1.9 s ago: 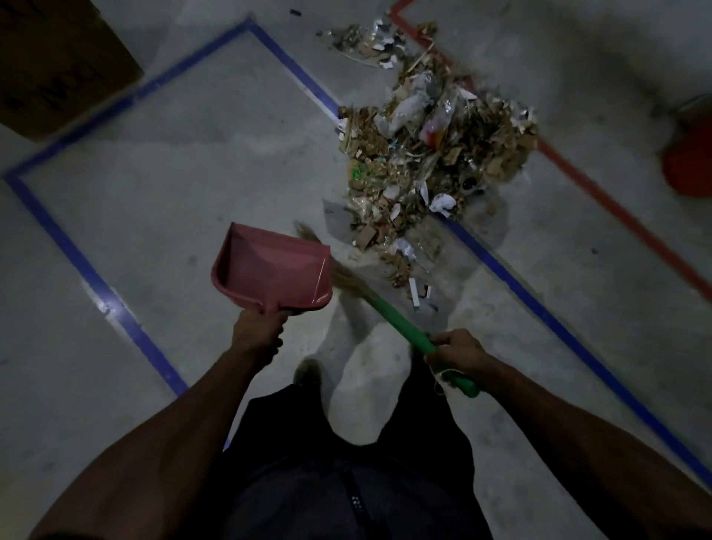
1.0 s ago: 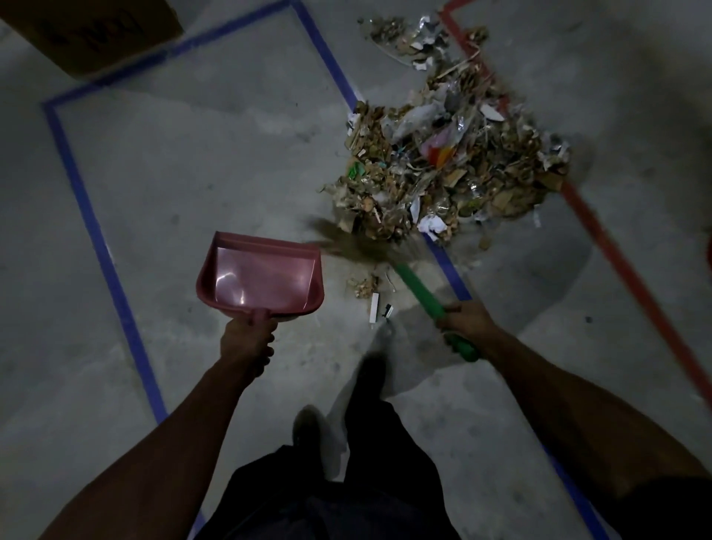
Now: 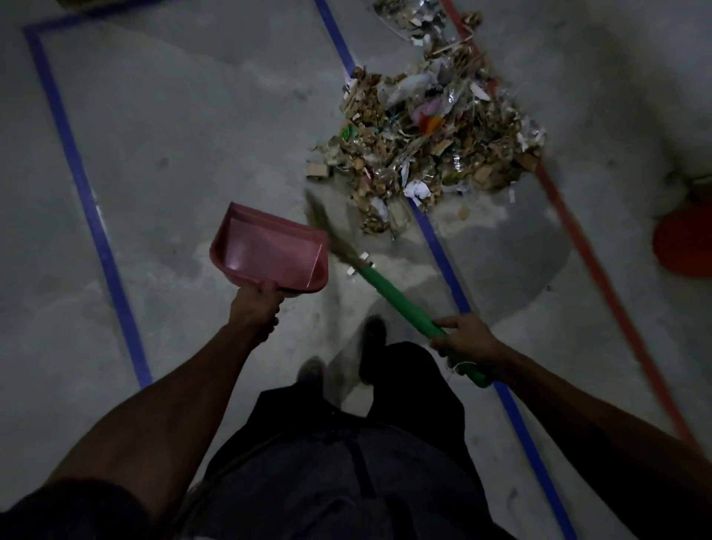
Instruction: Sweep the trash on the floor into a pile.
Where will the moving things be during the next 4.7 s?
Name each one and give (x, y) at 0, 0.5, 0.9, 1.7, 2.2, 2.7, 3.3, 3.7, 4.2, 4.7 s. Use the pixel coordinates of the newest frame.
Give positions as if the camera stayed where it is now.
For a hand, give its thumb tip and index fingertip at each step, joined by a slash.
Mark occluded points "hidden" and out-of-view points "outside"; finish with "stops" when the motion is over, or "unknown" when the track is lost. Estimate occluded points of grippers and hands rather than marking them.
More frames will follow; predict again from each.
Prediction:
pink plastic dustpan: (270, 252) (342, 295) (378, 319) (387, 478) (229, 371) (81, 171) outside outside outside outside
grass broom with green handle: (376, 281) (459, 261) (484, 227) (524, 365) (360, 246) (217, 84) outside outside outside outside
pile of cardboard, paper and plastic scraps: (432, 134) (485, 140) (514, 138) (613, 297) (435, 130) stops
left hand: (282, 283)/(283, 300) (362, 333)/(360, 342) (406, 354)/(405, 364) (421, 508)/(418, 512) (267, 403)/(269, 413) (115, 215)/(114, 215) outside outside outside outside
right hand: (435, 346)/(431, 327) (513, 296)/(512, 294) (531, 276)/(525, 265) (543, 419)/(558, 422) (374, 312)/(384, 311) (245, 172)/(247, 173) (174, 13)/(177, 28) outside outside outside

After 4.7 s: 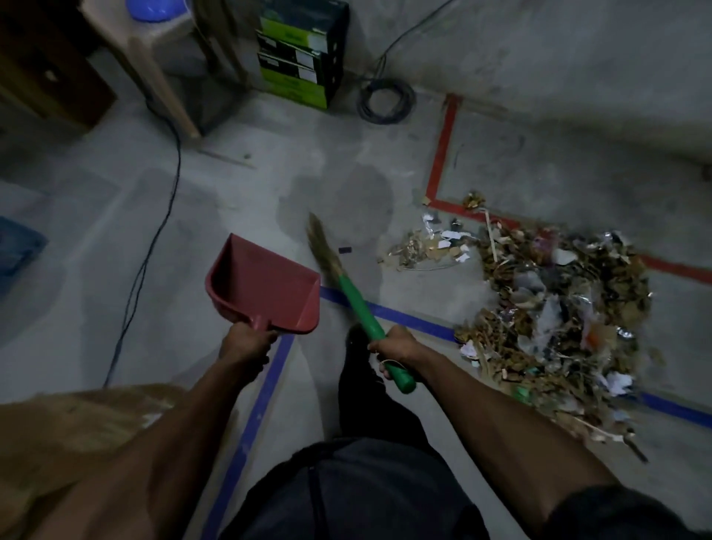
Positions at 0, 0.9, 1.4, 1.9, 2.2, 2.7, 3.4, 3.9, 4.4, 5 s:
pink plastic dustpan: (265, 287) (321, 146) (311, 142) (311, 140) (316, 117) (374, 74) (450, 43) (479, 21) (489, 23) (491, 37)
grass broom with green handle: (349, 291) (390, 224) (401, 196) (383, 189) (406, 155) (427, 119) (524, 106) (500, 124) (487, 70) (496, 104)
pile of cardboard, paper and plastic scraps: (556, 317) (520, 215) (494, 183) (493, 193) (489, 172) (531, 167) (585, 133) (582, 132) (585, 86) (585, 114)
left hand: (276, 334)/(270, 341) (309, 174)/(303, 180) (292, 165)/(286, 170) (291, 164)/(286, 167) (300, 141)/(292, 146) (357, 97)/(351, 97) (430, 60)/(423, 62) (451, 35)/(448, 28) (460, 28)/(460, 26) (463, 38)/(462, 38)
right hand: (370, 349)/(380, 348) (379, 275)/(378, 285) (363, 251)/(359, 253) (358, 220)/(359, 227) (372, 191)/(370, 193) (401, 146)/(401, 152) (478, 124)/(476, 124) (466, 131)/(460, 143) (443, 73)/(436, 80) (445, 107)/(440, 117)

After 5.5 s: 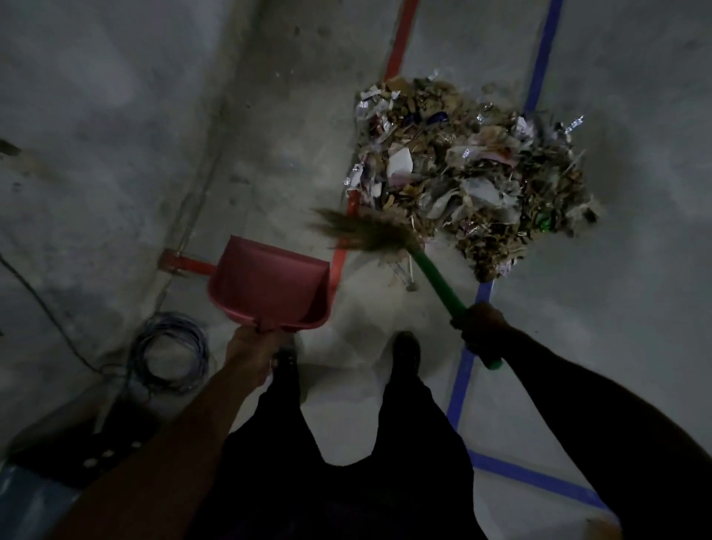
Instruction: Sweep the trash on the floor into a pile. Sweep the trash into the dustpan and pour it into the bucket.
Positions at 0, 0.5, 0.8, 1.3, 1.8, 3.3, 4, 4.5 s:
pink plastic dustpan: (271, 284) (315, 282) (309, 310) (208, 392) (138, 307) (164, 55) (261, 72) (268, 83)
grass broom with green handle: (422, 259) (455, 234) (456, 264) (379, 344) (243, 235) (246, 60) (241, 30) (237, 53)
pile of cardboard, paper and plastic scraps: (467, 173) (504, 168) (499, 203) (440, 304) (407, 204) (297, 17) (482, 179) (482, 179)
left hand: (291, 331)/(282, 338) (330, 333)/(329, 346) (323, 359)/(320, 370) (240, 434)/(228, 454) (170, 343)/(161, 356) (165, 99)/(156, 99) (278, 84)/(283, 131) (284, 137)/(273, 145)
right hand: (452, 324)/(462, 320) (483, 306)/(490, 310) (483, 345)/(488, 352) (399, 425)/(405, 440) (270, 303)/(284, 301) (219, 148)/(216, 163) (157, 147)/(179, 157) (121, 155)/(162, 172)

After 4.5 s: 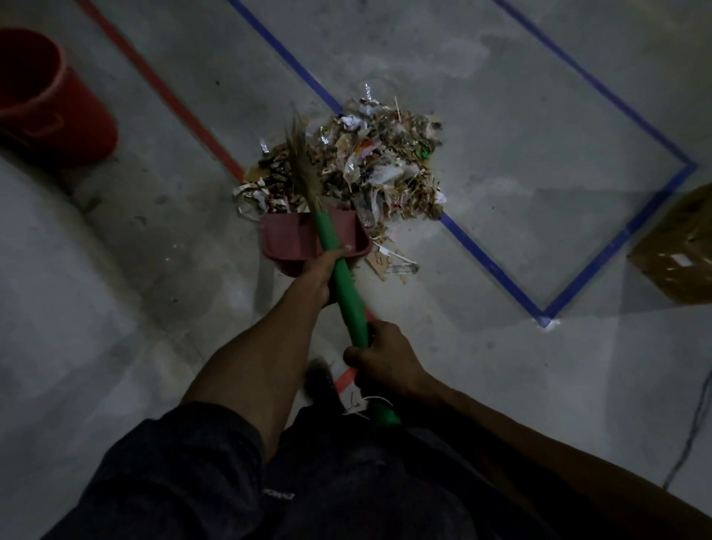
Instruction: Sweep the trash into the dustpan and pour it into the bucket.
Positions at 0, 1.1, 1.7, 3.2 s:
pink plastic dustpan: (311, 237) (380, 195) (392, 150) (263, 283)
grass broom with green handle: (327, 232) (386, 191) (404, 159) (348, 252)
left hand: (358, 251)/(352, 264) (396, 240)/(376, 245) (414, 185)/(401, 203) (266, 310)/(264, 310)
right hand: (344, 354)/(352, 342) (414, 163)/(377, 190) (406, 131)/(397, 139) (351, 251)/(357, 266)

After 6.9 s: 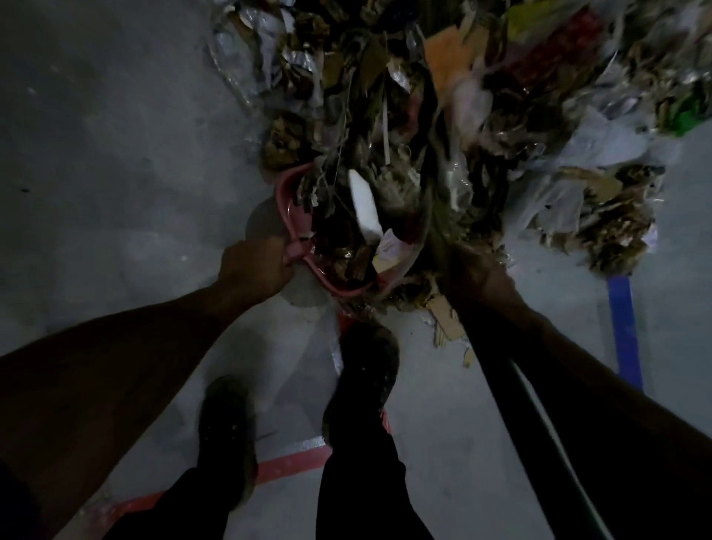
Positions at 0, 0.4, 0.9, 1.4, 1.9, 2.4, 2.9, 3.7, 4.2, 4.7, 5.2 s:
pink plastic dustpan: (347, 232) (345, 234) (336, 230) (334, 240) (342, 246) (334, 247) (325, 243) (299, 266) hidden hidden hidden
grass broom with green handle: (462, 278) (505, 279) (408, 312) (497, 337) (498, 305) (480, 305) (403, 322) outside hidden hidden hidden
pile of cardboard, paper and plastic scraps: (467, 117) (467, 119) (471, 134) (467, 129) (458, 135) (454, 135) (450, 145) outside (522, 96) stops
left hand: (298, 261)/(279, 255) (292, 265)/(269, 259) (298, 270)/(275, 263) (276, 279)/(253, 272) (285, 276)/(259, 271) (261, 269)/(255, 255) (265, 289)/(256, 269) (199, 354)/(210, 287) unknown
right hand: (442, 269)/(448, 259) (485, 279)/(490, 255) (381, 295)/(382, 276) (474, 321)/(486, 281) (477, 288)/(480, 275) (462, 296)/(463, 275) (383, 314)/(389, 302) outside/(511, 420) unknown

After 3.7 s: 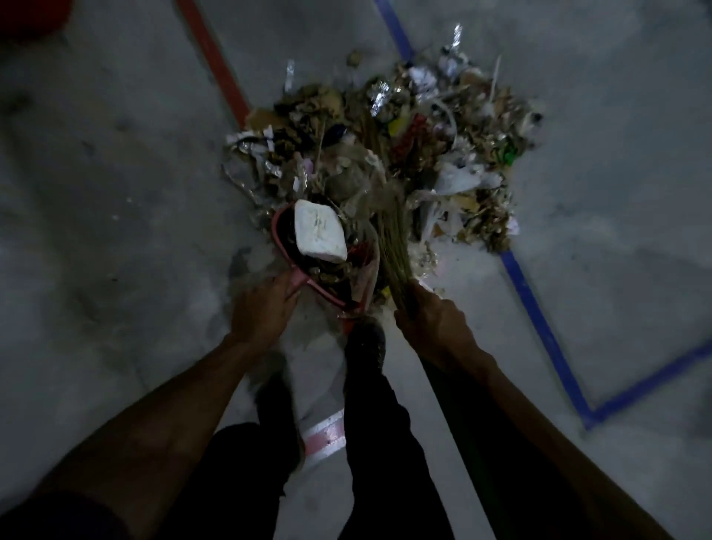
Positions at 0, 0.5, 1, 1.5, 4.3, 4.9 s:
pink plastic dustpan: (326, 253) (170, 238) outside outside outside outside
grass broom with green handle: (414, 317) (411, 439) (56, 217) hidden outside outside
left hand: (301, 285)/(291, 272) (118, 351)/(104, 308) outside outside outside outside
right hand: (394, 305)/(400, 274) (359, 421)/(373, 319) outside unknown

